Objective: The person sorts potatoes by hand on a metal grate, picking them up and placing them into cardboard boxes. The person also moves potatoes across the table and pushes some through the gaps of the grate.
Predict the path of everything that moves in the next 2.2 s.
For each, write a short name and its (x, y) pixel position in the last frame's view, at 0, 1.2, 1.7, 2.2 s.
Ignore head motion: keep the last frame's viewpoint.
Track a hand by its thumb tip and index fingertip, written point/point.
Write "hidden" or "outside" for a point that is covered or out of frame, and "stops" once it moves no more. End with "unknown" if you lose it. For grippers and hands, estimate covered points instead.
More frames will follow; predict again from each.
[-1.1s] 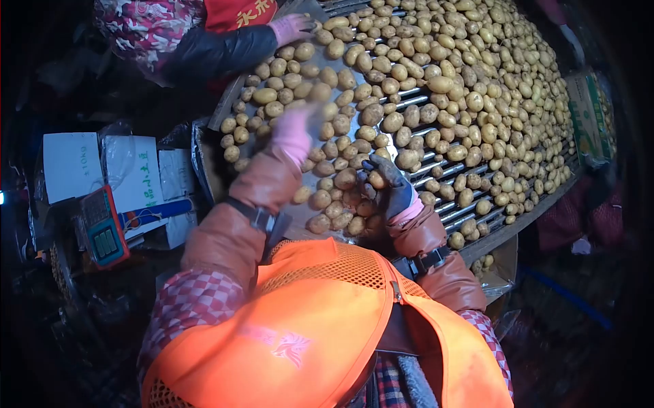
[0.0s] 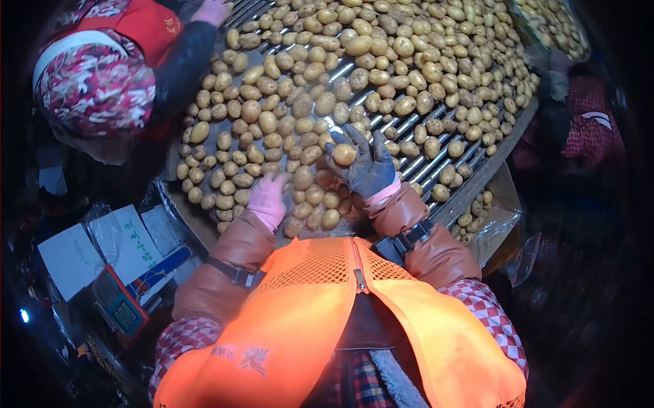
small yellow-brown potato: (344, 155) (404, 202) (390, 206) (353, 229)
left hand: (279, 186)/(285, 172) (366, 211)/(353, 188) (300, 232)/(298, 215) (257, 224)/(253, 209)
right hand: (358, 152)/(345, 134) (424, 206)/(410, 190) (377, 203)/(370, 187) (353, 220)/(343, 218)

